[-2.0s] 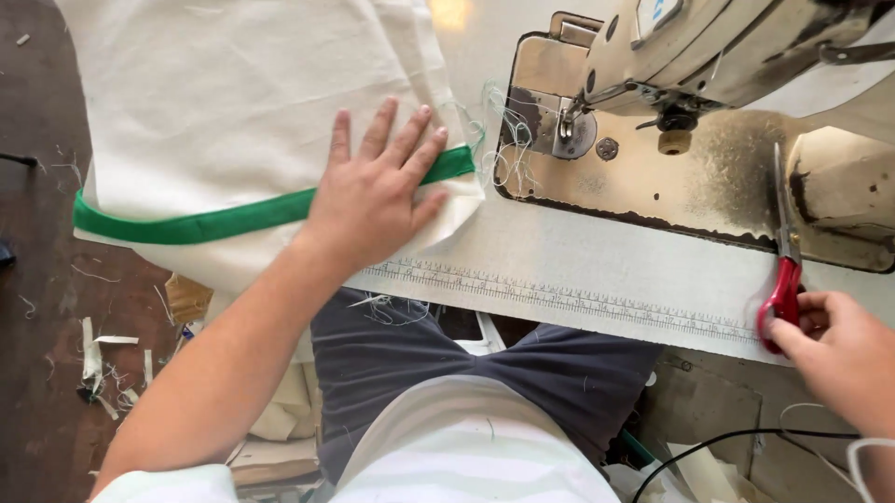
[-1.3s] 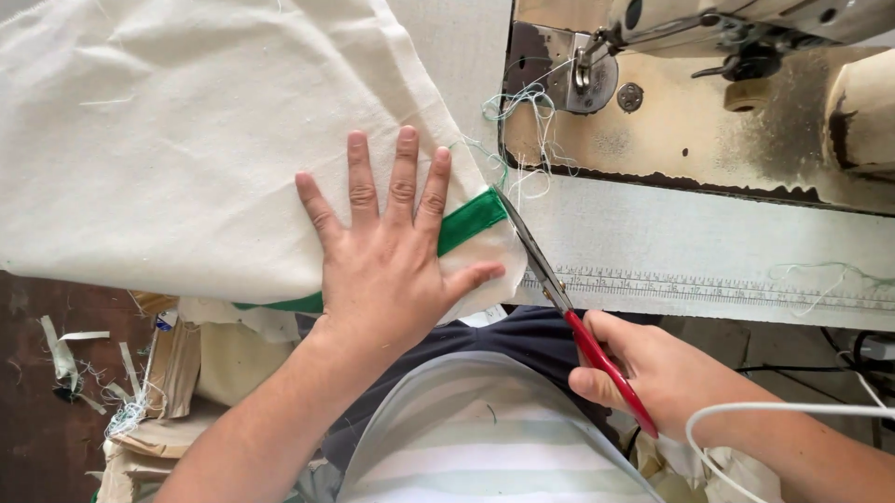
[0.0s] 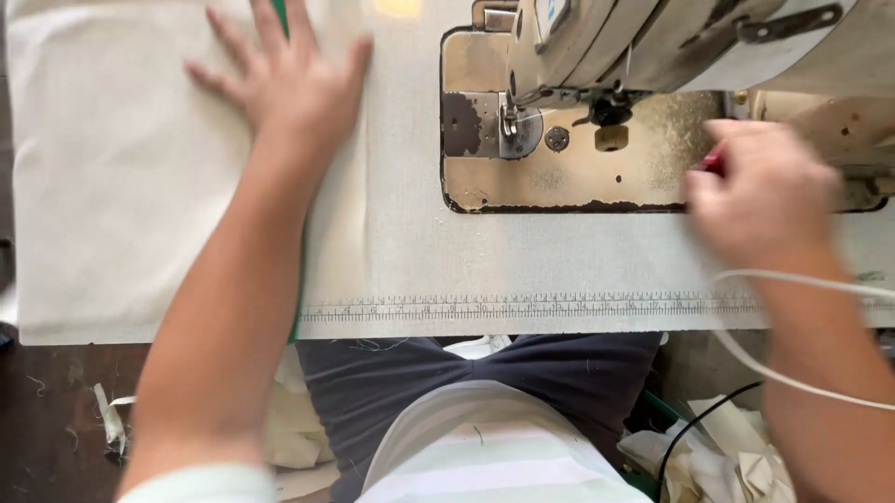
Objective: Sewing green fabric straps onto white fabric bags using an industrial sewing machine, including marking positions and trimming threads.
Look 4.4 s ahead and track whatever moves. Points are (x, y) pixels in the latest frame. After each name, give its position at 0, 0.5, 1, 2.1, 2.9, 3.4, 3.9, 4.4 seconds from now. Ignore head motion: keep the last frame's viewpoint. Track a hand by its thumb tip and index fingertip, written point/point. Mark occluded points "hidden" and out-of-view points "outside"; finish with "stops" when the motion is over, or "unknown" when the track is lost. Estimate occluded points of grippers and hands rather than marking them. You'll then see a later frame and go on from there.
white fabric bag panel: (189, 154) (193, 77) (242, 205) (340, 234) (316, 223) (297, 193) (295, 191) (312, 193)
green fabric strap: (301, 265) (321, 157) (402, 295) (427, 268) (432, 230) (420, 208) (416, 204) (441, 219)
red-handled scissors: (716, 156) (757, 111) (727, 135) stops
left hand: (365, 30)/outside (267, 378)/(255, 396) outside (332, 50)/(319, 47) (364, 107)/(339, 65) (363, 84)/(331, 18) (369, 85)/(335, 63) (443, 248)/(422, 166)
right hand: (689, 177)/(691, 128) (620, 164)/(649, 96) (436, 494)/(436, 459) (481, 408)/(450, 404) (463, 378)/(451, 364) (442, 364)/(427, 332) (437, 356)/(427, 327) (679, 252)/(688, 224)

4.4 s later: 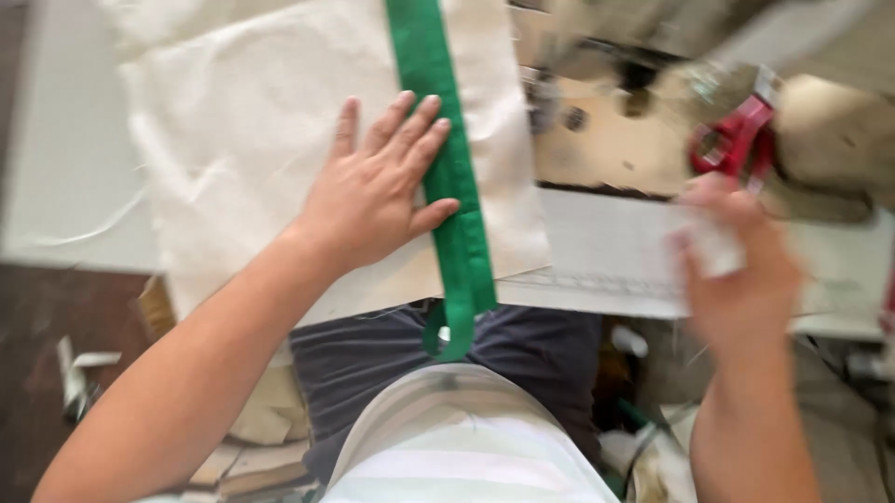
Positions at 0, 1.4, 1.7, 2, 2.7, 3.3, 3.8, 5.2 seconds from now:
white fabric bag panel: (329, 140) (333, 162) (332, 173) (330, 174) (336, 174) (337, 172) (361, 178) (557, 223)
green fabric strap: (454, 182) (462, 190) (462, 196) (462, 198) (466, 202) (466, 178) (469, 193) (532, 229)
red pen: hidden (503, 198) (500, 198) (504, 197) (565, 195) outside outside outside
left hand: (458, 204)/(445, 121) (468, 246)/(456, 126) (468, 244)/(455, 124) (466, 244)/(456, 125) (471, 247)/(459, 125) (491, 198)/(462, 101) (484, 209)/(461, 111) (530, 258)/(530, 191)
right hand: (685, 229)/(697, 202) (472, 196)/(501, 208) (471, 200)/(500, 212) (473, 201)/(507, 210) (516, 192)/(542, 193) (872, 232)/outside outside (547, 202)/(542, 152)

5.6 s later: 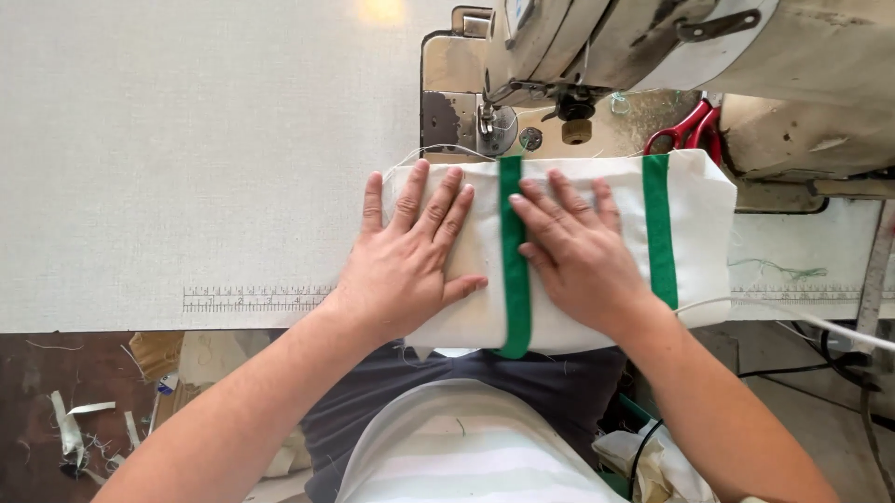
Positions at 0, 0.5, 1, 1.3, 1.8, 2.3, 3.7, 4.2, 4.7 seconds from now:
white fabric bag panel: (557, 254) (560, 244) (557, 242) (557, 245) (554, 231) (554, 222) (556, 233) (554, 225) (556, 226)
green fabric strap: (515, 258) (490, 250) (484, 250) (483, 252) (480, 236) (481, 225) (481, 241) (479, 237) (479, 234)
left hand: (492, 282)/(468, 192) (480, 262)/(470, 199) (476, 254)/(472, 194) (490, 253)/(474, 193) (488, 242)/(474, 164) (489, 223)/(477, 143) (496, 214)/(490, 135) stops
right hand: (520, 247)/(511, 199) (501, 236)/(491, 193) (493, 242)/(484, 192) (492, 241)/(485, 190) (490, 232)/(482, 175) (491, 211)/(484, 154) (502, 198)/(504, 201) (553, 132)/(542, 120) (529, 208)/(523, 224)

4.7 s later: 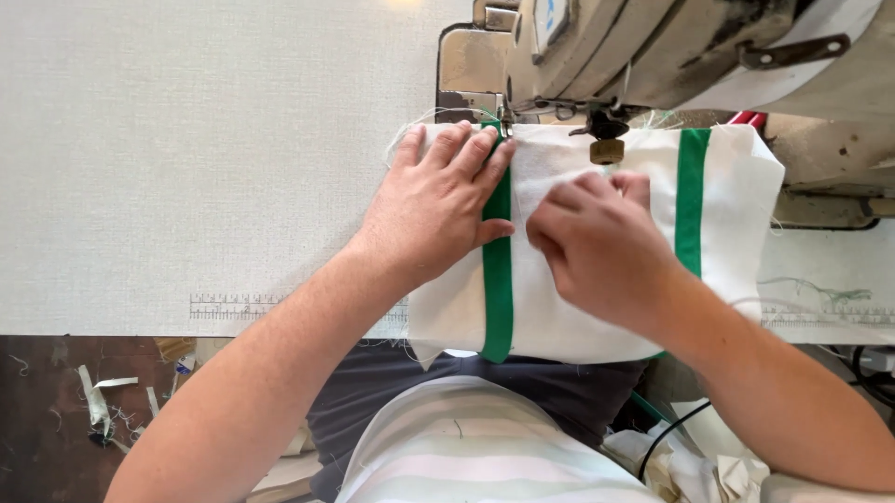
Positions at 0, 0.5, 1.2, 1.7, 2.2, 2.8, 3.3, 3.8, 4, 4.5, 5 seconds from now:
white fabric bag panel: (580, 245) (575, 243) (580, 247) (575, 256) (584, 262) (582, 254) (577, 228) (580, 203) (583, 202) (591, 215) (591, 213)
green fabric strap: (496, 249) (497, 248) (496, 253) (493, 261) (499, 263) (496, 258) (494, 231) (495, 209) (495, 215) (499, 230) (498, 221)
left hand: (515, 228)/(512, 138) (513, 222)/(498, 149) (515, 226)/(493, 156) (512, 235)/(489, 172) (493, 385)/(485, 283) (503, 299)/(497, 207) (502, 281)/(497, 183) (502, 245)/(500, 147) (474, 398)/(472, 298) (384, 349)/(342, 272) (502, 282)/(498, 215)
right hand: (551, 225)/(544, 241) (645, 110)/(698, 120) (844, 220)/outside outside (565, 304)/(584, 244) (506, 329)/(513, 256) (503, 311)/(507, 235) (506, 260)/(508, 183) (509, 329)/(509, 265) (516, 318)/(518, 257) (514, 325)/(521, 252)

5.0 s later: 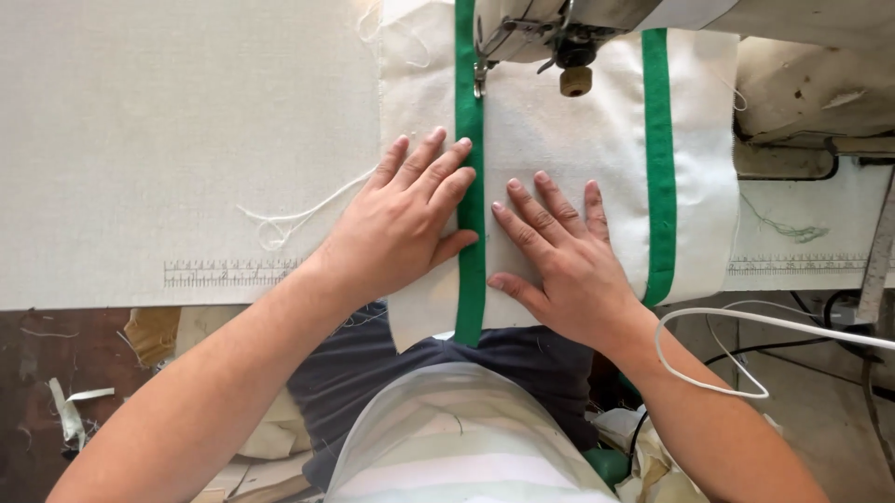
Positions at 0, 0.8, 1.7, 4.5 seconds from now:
white fabric bag panel: (559, 161) (548, 130) (554, 135) (550, 65)
green fabric strap: (470, 175) (468, 158) (470, 167) (469, 148)
left hand: (478, 234)/(470, 170) (481, 189)/(471, 103) (481, 236)/(468, 163) (462, 11)/outside
right hand: (492, 280)/(494, 206) (487, 230)/(482, 154) (504, 319)/(486, 276) outside/(874, 212)

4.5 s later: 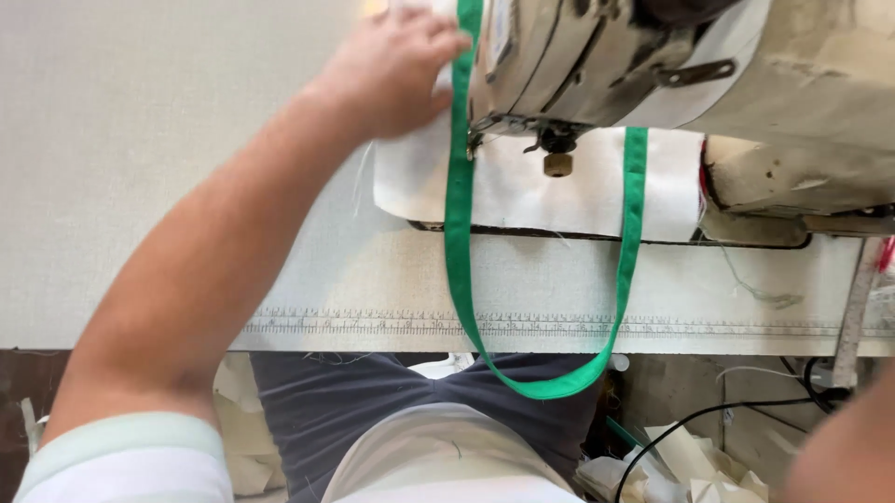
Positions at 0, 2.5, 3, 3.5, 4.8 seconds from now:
white fabric bag panel: (538, 140) (365, 92) (368, 90) (362, 261) (362, 203)
green fabric strap: (459, 210) (313, 134) (420, 140) (466, 253) (467, 207)
left hand: (457, 88)/(482, 46) (456, 180)/(458, 161) (413, 146)/(424, 86) (428, 261)/(429, 219) (477, 337)/(473, 260)

